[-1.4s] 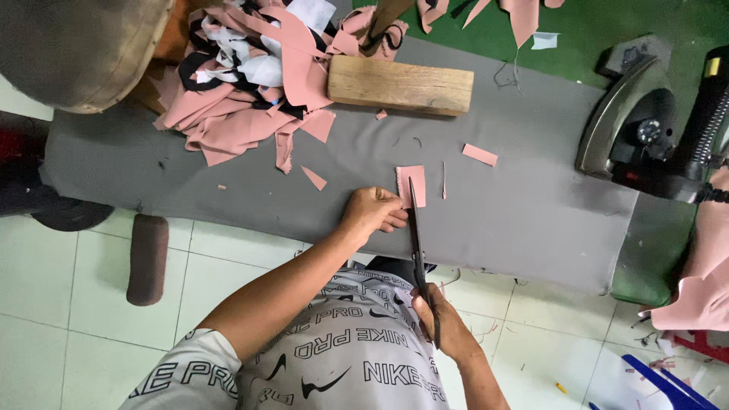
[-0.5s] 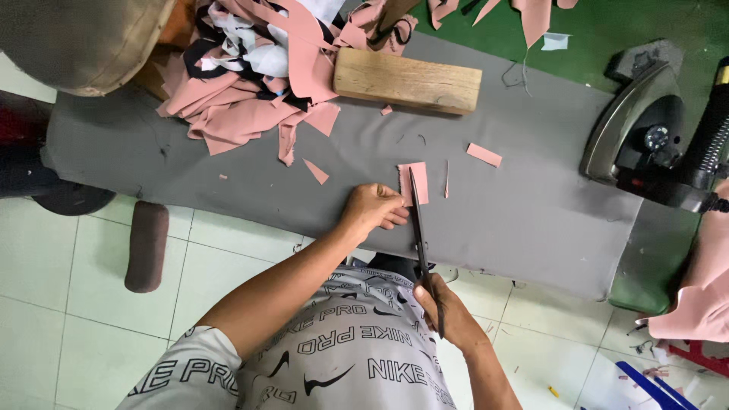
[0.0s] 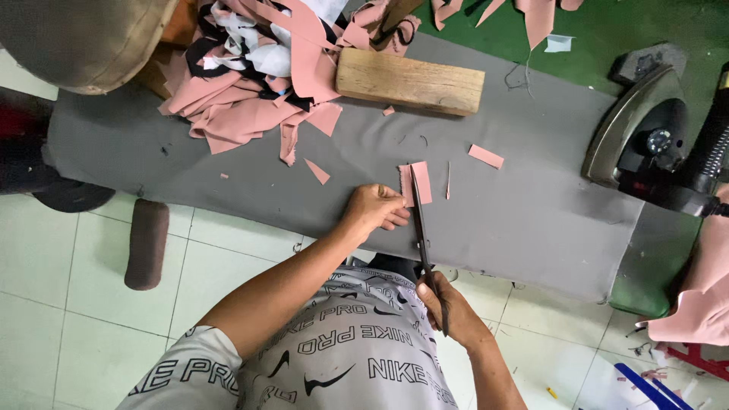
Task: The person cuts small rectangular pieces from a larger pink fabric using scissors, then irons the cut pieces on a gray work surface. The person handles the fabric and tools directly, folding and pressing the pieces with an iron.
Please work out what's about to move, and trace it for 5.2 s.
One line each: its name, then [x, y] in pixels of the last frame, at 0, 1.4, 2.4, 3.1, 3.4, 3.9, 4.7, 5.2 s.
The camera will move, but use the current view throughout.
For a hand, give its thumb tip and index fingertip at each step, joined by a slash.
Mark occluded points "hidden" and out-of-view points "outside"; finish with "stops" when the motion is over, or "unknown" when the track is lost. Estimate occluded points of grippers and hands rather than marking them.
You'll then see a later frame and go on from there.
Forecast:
large metal scissors: [423, 248] [545, 223] [540, 100] stops
small pink fabric rectangle: [423, 182] [423, 182] [423, 182] [432, 196] [428, 199] [434, 201] stops
thin pink fabric sliver: [448, 180] [413, 126] [359, 116] stops
left hand: [403, 201]/[404, 203] [411, 147]/[419, 144] [409, 169]/[411, 160] [434, 194]/[430, 166] [428, 192]/[422, 175] [420, 197]/[419, 181] [429, 196]/[423, 200] [428, 201]/[423, 203]
right hand: [418, 285]/[420, 293] [532, 253]/[529, 259] [541, 161]/[550, 129] [436, 189]/[437, 188] [485, 177]/[475, 213] [449, 207]/[448, 210] [453, 211]/[453, 203] [453, 222]/[445, 216]

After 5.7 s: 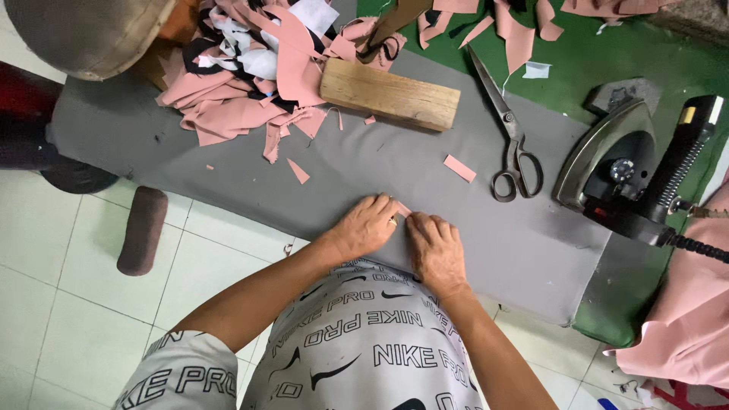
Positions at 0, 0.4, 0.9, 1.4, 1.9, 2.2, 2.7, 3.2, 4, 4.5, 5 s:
steam iron with black handle: [624, 173] [624, 173] [622, 175] [602, 243] [454, 255] [451, 254] [450, 239] [436, 227] [401, 208] [387, 198] [419, 216]
small pink fabric rectangle: [403, 210] [401, 208] [401, 210] [397, 212] [396, 208] [394, 207] [386, 204] hidden hidden hidden hidden
triangular pink fabric scrap: [298, 172] [298, 172] [298, 172] [298, 172] [298, 172] [298, 172] [298, 172] [298, 172] [298, 172] [238, 165] [244, 179]
left hand: [394, 215]/[391, 218] [397, 222]/[409, 213] [383, 224]/[411, 217] [381, 224]/[406, 219] [390, 228]/[407, 215] [389, 224]/[402, 212] [385, 216]/[389, 208] [347, 208]/[348, 206] [331, 213]/[325, 180] [277, 161]/[275, 152] [328, 200]/[322, 180]
right hand: [416, 238]/[406, 222] [418, 243]/[407, 223] [649, 144]/[683, 149] [616, 212]/[623, 227] [428, 243]/[456, 241] [428, 243]/[454, 243] [419, 242]/[444, 231] [411, 236]/[434, 223] [366, 212]/[390, 196] [349, 197]/[373, 182] [388, 219]/[411, 202]

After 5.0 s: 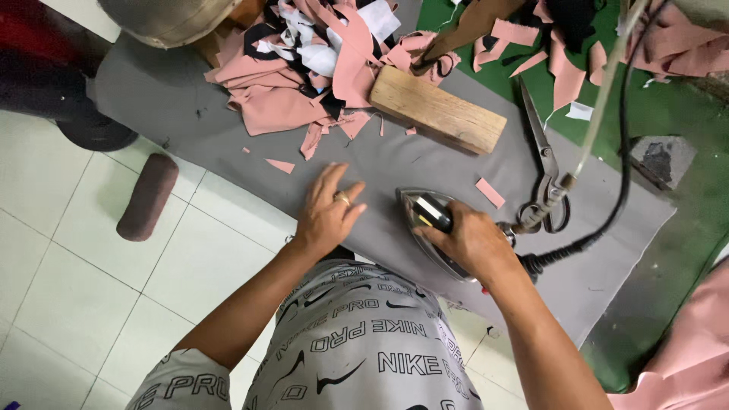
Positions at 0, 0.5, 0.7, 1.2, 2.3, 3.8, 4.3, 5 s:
steam iron with black handle: [450, 233] [474, 260] [479, 264] [489, 279] [476, 265] [460, 246] [446, 237] [438, 226]
left hand: [364, 202]/[362, 182] [398, 236]/[400, 204] [406, 245]/[411, 209] [412, 252]/[421, 212] [412, 247]/[422, 209] [400, 240]/[397, 200] [405, 166]/[404, 159] [319, 140]/[317, 140]
right hand: [422, 231]/[445, 218] [451, 261]/[473, 249] [457, 267]/[478, 255] [468, 286]/[487, 274] [453, 271]/[472, 261] [435, 250]/[456, 238] [420, 236]/[443, 228] [409, 225]/[434, 214]

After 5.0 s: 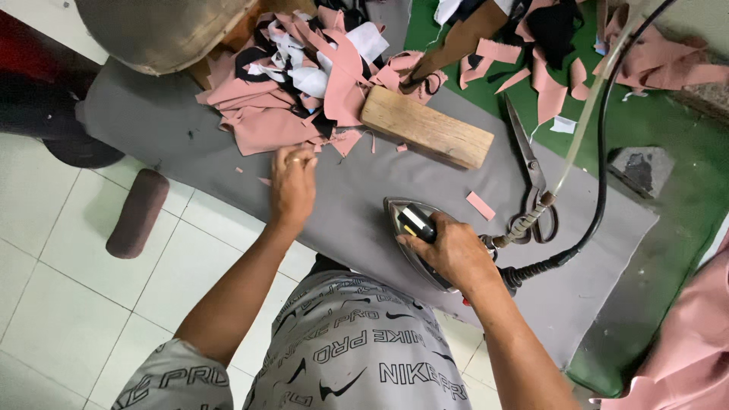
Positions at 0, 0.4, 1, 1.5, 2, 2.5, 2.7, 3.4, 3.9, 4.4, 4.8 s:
steam iron with black handle: [433, 241] [421, 227] [416, 223] [415, 224] [413, 223] [413, 222] [409, 217] [451, 260] [455, 264] [439, 249] [488, 293]
wooden block: [427, 128] [427, 128] [427, 128] [427, 128] [427, 128] [427, 128] [427, 128] [428, 128] [345, 188] [386, 191] [393, 212]
left hand: [313, 159]/[311, 159] [340, 208]/[330, 182] [349, 228]/[335, 189] [349, 229]/[335, 190] [349, 228]/[335, 190] [345, 220]/[333, 191] [327, 182]/[321, 165] [431, 159]/[452, 116] [355, 158]/[328, 138] [401, 201]/[378, 157] [392, 242]/[422, 206]
right hand: [404, 242]/[428, 230] [391, 224]/[414, 213] [382, 216]/[407, 207] [378, 216]/[408, 207] [369, 212]/[405, 207] [379, 206]/[407, 205] [376, 203]/[402, 203] [431, 265]/[444, 251] [440, 270]/[450, 252] [424, 258]/[432, 240] [473, 303]/[479, 288]

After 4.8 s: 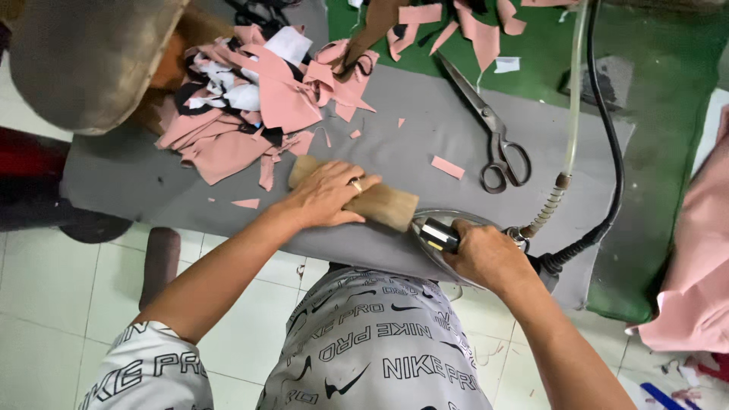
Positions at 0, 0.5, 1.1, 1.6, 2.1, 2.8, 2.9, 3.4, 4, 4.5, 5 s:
steam iron with black handle: [472, 246] [491, 255] [528, 257] [536, 257] [536, 257] [536, 257] [536, 257] [536, 257] [472, 251] [421, 254] [415, 241]
wooden block: [354, 194] [373, 200] [347, 192] [309, 166] stops
small pink fabric rectangle: hidden hidden [412, 227] [404, 219] [401, 221] [395, 219] [396, 219] [398, 219] [394, 218] [385, 212] hidden
left hand: [361, 222]/[379, 179] [382, 232]/[404, 193] [358, 222]/[372, 181] [381, 226]/[394, 214] [395, 218]/[389, 217] [383, 248]/[389, 230] [385, 249]/[391, 226] [387, 230]/[391, 221] [368, 209]/[407, 201] [378, 209]/[406, 194] [347, 189]/[354, 156]
right hand: [450, 257]/[456, 242] [478, 274]/[482, 257] [508, 258]/[525, 238] [431, 227]/[434, 223] [412, 233]/[417, 228] [424, 245]/[413, 226] [424, 246]/[412, 227] [459, 244]/[452, 225] [444, 269]/[467, 256] [384, 264]/[416, 261] [381, 249]/[413, 250]

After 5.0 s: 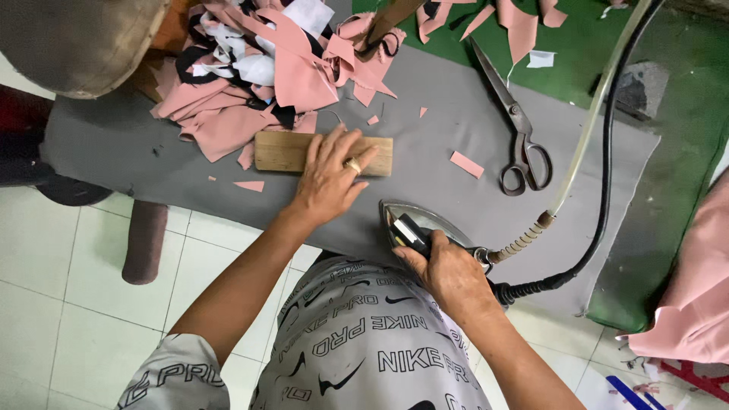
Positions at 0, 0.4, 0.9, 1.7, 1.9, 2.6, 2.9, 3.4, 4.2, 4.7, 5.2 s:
steam iron with black handle: [431, 243] [421, 229] [412, 221] [412, 219] [412, 219] [412, 218] [412, 219] [412, 220] [412, 220] [421, 226] [460, 244]
wooden block: [323, 154] [323, 154] [323, 154] [323, 154] [323, 154] [323, 154] [323, 154] [323, 154] [323, 154] [325, 153] [344, 177]
left hand: [364, 182]/[377, 148] [357, 178]/[362, 133] [356, 177]/[361, 132] [356, 177]/[362, 131] [355, 178]/[361, 132] [357, 177]/[361, 132] [356, 176]/[361, 131] [356, 177]/[360, 134] [356, 176]/[361, 132] [349, 177]/[359, 128] [350, 206]/[381, 172]
right hand: [400, 252]/[431, 253] [389, 236]/[421, 239] [384, 224]/[415, 226] [383, 217]/[414, 222] [385, 214]/[414, 219] [384, 214]/[413, 219] [383, 214]/[413, 220] [383, 215]/[413, 218] [383, 214]/[413, 218] [395, 223]/[423, 225] [431, 251]/[458, 247]

